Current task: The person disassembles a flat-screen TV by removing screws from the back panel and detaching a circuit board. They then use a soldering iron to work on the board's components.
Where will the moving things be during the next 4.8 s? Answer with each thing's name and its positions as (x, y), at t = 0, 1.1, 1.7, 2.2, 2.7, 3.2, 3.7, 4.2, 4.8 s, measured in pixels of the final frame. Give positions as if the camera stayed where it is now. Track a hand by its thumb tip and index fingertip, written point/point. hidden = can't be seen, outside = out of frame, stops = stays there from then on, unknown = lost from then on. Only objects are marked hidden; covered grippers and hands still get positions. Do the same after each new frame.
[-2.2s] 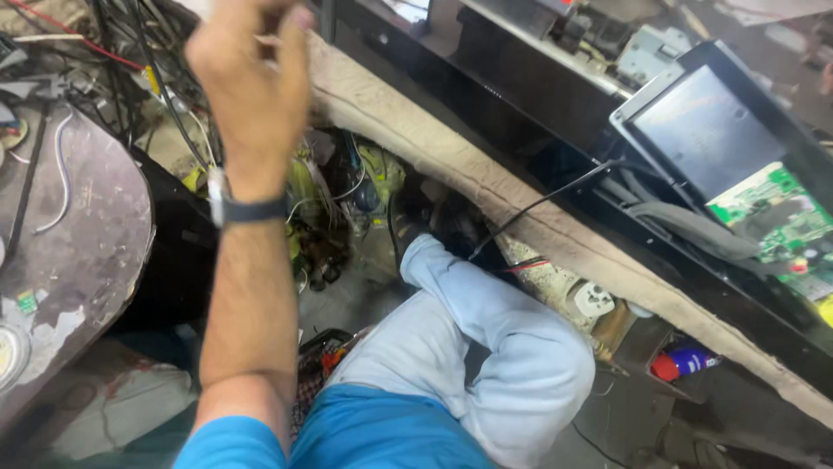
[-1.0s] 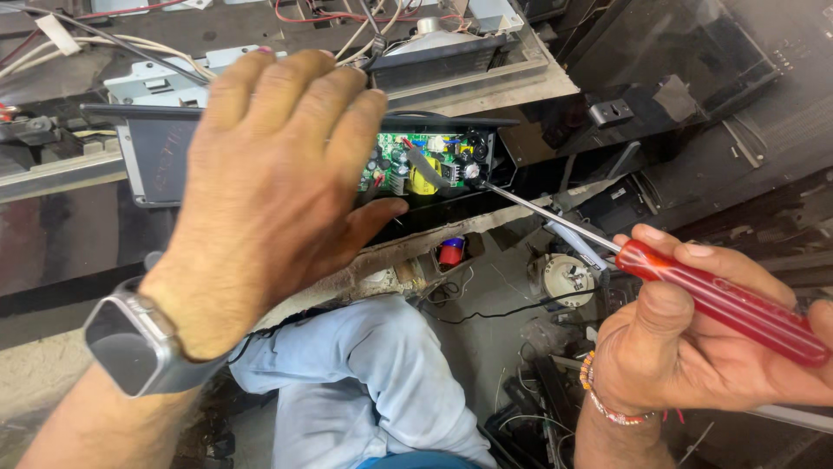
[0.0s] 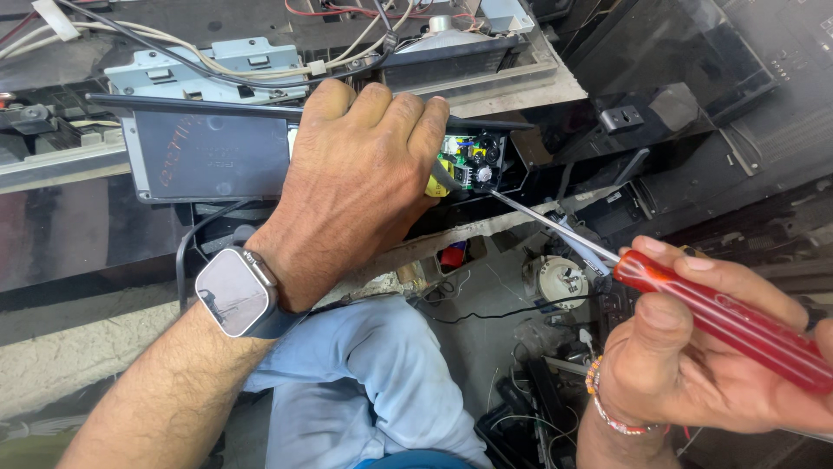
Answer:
red-handled screwdriver: (657, 279) (642, 291) (658, 231) (664, 262) (681, 275) (627, 344) (648, 310) (657, 299) (572, 344)
black panel with green circuit board: (306, 154) (325, 149) (328, 146) (328, 150) (321, 161) (320, 163) (343, 153) (364, 141) (329, 165)
left hand: (415, 161)/(430, 95) (501, 219)/(534, 179) (508, 210)/(519, 174) (501, 215)/(518, 174) (489, 206)/(503, 177) (503, 239)/(487, 221) (512, 236)/(503, 200) (515, 221)/(504, 180) (496, 245)/(495, 203)
right hand: (682, 326)/(788, 345) outside/(736, 288) (558, 195)/(658, 156) (545, 216)/(604, 181) (572, 228)/(605, 203) (554, 279)/(583, 271) (595, 271)/(614, 254) (607, 261)/(615, 245) (534, 286)/(535, 271)

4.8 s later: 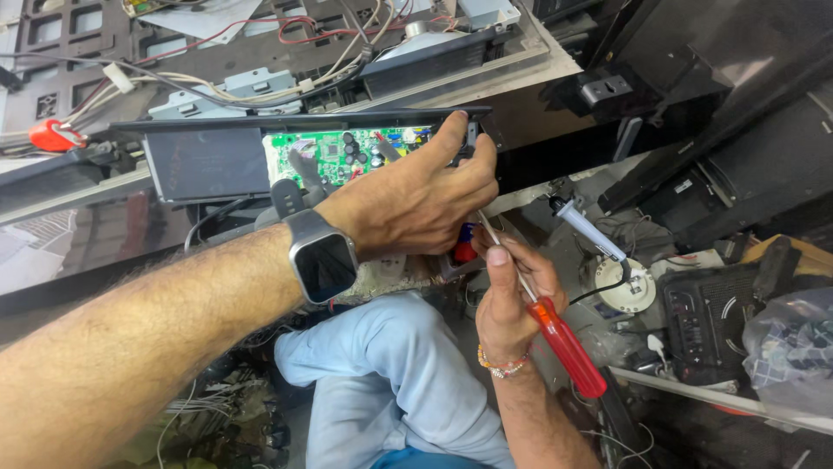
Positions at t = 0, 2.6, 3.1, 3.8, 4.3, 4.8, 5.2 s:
black panel with green circuit board: (306, 156) (250, 140) (250, 140) (254, 151) (248, 151) (249, 153) (261, 145)
right hand: (500, 254)/(504, 240) (337, 460)/(312, 428) (369, 366)/(366, 343) (356, 185)/(351, 141) (354, 181)/(360, 138) (347, 183)/(365, 138) (355, 176)/(359, 108)

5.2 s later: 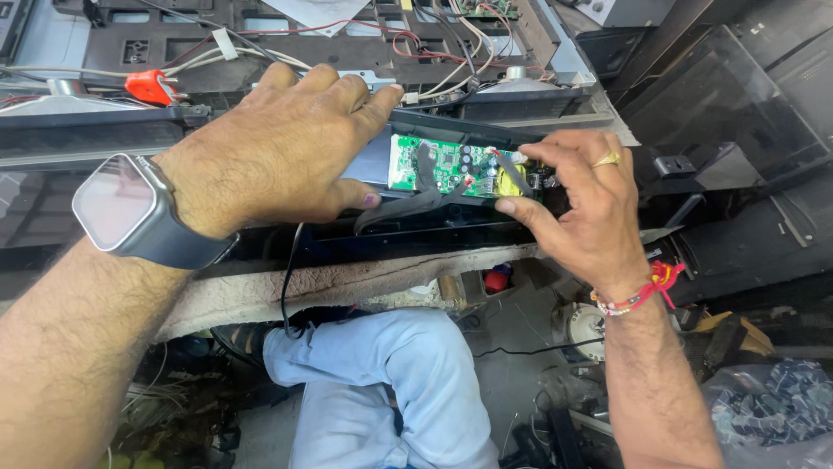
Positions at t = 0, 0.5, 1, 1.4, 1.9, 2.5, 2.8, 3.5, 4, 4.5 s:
black power cord with white connector: (293, 254) hidden hidden hidden (539, 148) (578, 139) (568, 135) (542, 140) (521, 148) (514, 140)
left hand: (361, 202)/(385, 88) (377, 185)/(406, 126) (378, 203)/(370, 189) (390, 233)/(392, 202) (398, 136)/(376, 126) (403, 130)/(390, 124) (413, 127)/(403, 118) (492, 193)/(516, 126) (502, 219)/(510, 129) (509, 192)/(511, 125)
right hand: (496, 207)/(527, 151) (506, 221)/(538, 135) (506, 220)/(543, 128) (539, 216)/(562, 144) (559, 216)/(602, 150) (593, 189)/(593, 173) (564, 189)/(564, 165) (555, 176)/(543, 156) (554, 196)/(541, 179) (562, 180)/(549, 167)

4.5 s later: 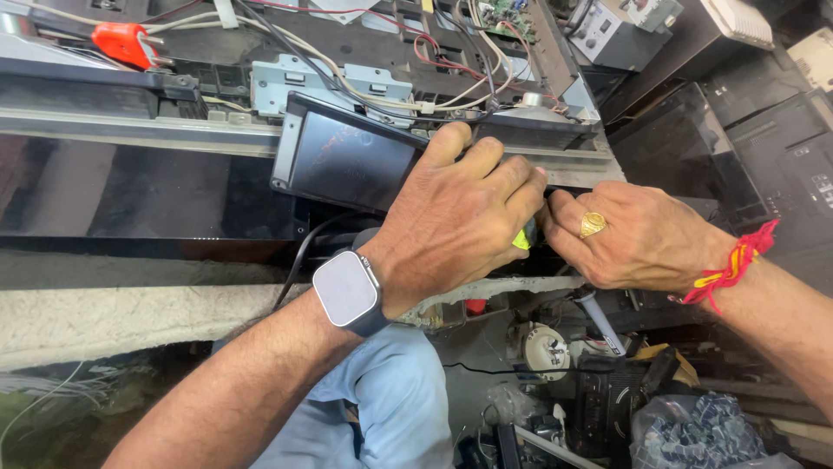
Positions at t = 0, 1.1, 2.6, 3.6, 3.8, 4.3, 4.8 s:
black panel with green circuit board: (416, 176) (424, 190) (432, 192) (464, 223) (454, 269) (459, 266) (427, 190)
black power cord with white connector: (549, 195) (566, 214) (592, 207) (546, 213) stops
left hand: (523, 241)/(539, 173) (514, 250)/(541, 201) (530, 255)/(531, 234) (400, 228)/(426, 192) (392, 303)/(415, 301) (371, 311)/(386, 309) (371, 152)/(359, 123)
right hand: (573, 232)/(562, 216) (582, 252)/(575, 226) (550, 260)/(565, 223) (537, 286)/(586, 277) (564, 290)/(612, 273) (581, 280)/(610, 259) (586, 225)/(613, 204)

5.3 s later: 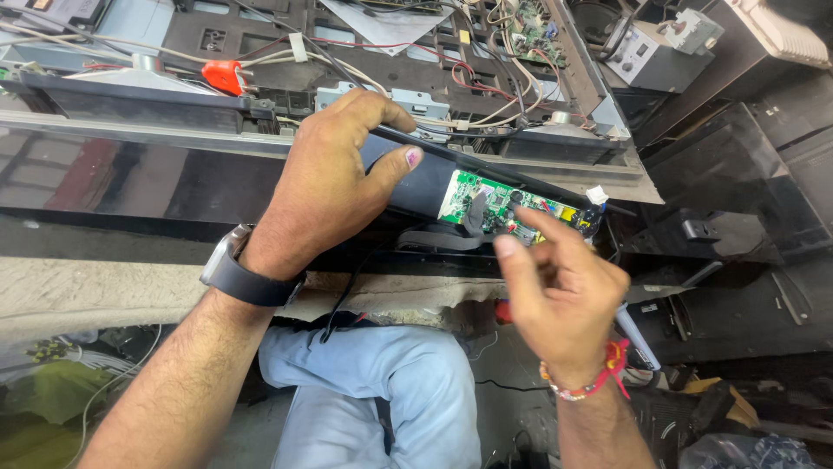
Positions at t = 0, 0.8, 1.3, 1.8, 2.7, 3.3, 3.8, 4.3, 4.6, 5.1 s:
black panel with green circuit board: (466, 193) (449, 180) (457, 195) (480, 205) (481, 202) (465, 200) (446, 198) (445, 202) (446, 200) (466, 199)
grey-sleeved cable with connector: (548, 233) (548, 233) (548, 233) (548, 233) (548, 233) (552, 223) (532, 220) (535, 219) (554, 235) (557, 283)
left hand: (414, 156)/(404, 128) (423, 156)/(405, 123) (393, 167)/(389, 134) (498, 245)/(515, 194) (517, 252)/(545, 190) (525, 263)/(522, 213) (516, 252)/(518, 219) (510, 253)/(508, 216) (515, 256)/(508, 216) (495, 252)/(529, 169)
right hand: (507, 238)/(524, 210) (445, 217)/(463, 194) (596, 266)/(612, 260) (565, 267)/(591, 240) (639, 232)/(656, 218) (555, 229)/(557, 217) (535, 211)/(543, 221) (549, 210)/(552, 221) (569, 239)/(556, 255) (542, 315)/(551, 299)

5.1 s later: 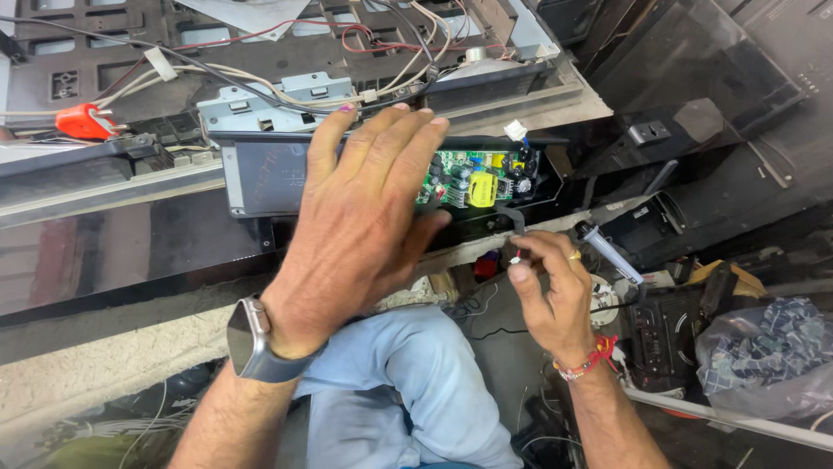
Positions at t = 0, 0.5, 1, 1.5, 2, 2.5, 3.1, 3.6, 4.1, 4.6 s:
black panel with green circuit board: (384, 172) (396, 170) (390, 181) (387, 198) (391, 195) (394, 200) (395, 199) (392, 184) (403, 156) (395, 216)
grey-sleeved cable with connector: (515, 227) (533, 230) (513, 259) (513, 259) (513, 259) (513, 259) (513, 259) (513, 259) (513, 259) hidden
grey-sleeved cable with connector: (428, 207) (428, 207) (422, 217) (428, 226) (423, 232) (422, 236) (422, 235) (410, 259) (425, 214) hidden
left hand: (436, 217)/(436, 120) (376, 160)/(399, 113) (374, 164)/(385, 151) (405, 228)/(398, 175) (396, 203)/(392, 176) (389, 212)/(392, 182) (394, 210)/(395, 175) (390, 198)/(385, 176) (397, 182)/(387, 140) (405, 236)/(385, 187)
right hand: (515, 262)/(521, 242) (537, 268)/(549, 256) (424, 220)/(422, 218) (443, 222)/(438, 239) (444, 220)/(443, 248) (443, 226)/(448, 258) (444, 227)/(451, 266) (436, 263)/(422, 276) (556, 298)/(541, 299) (609, 254)/(573, 216)

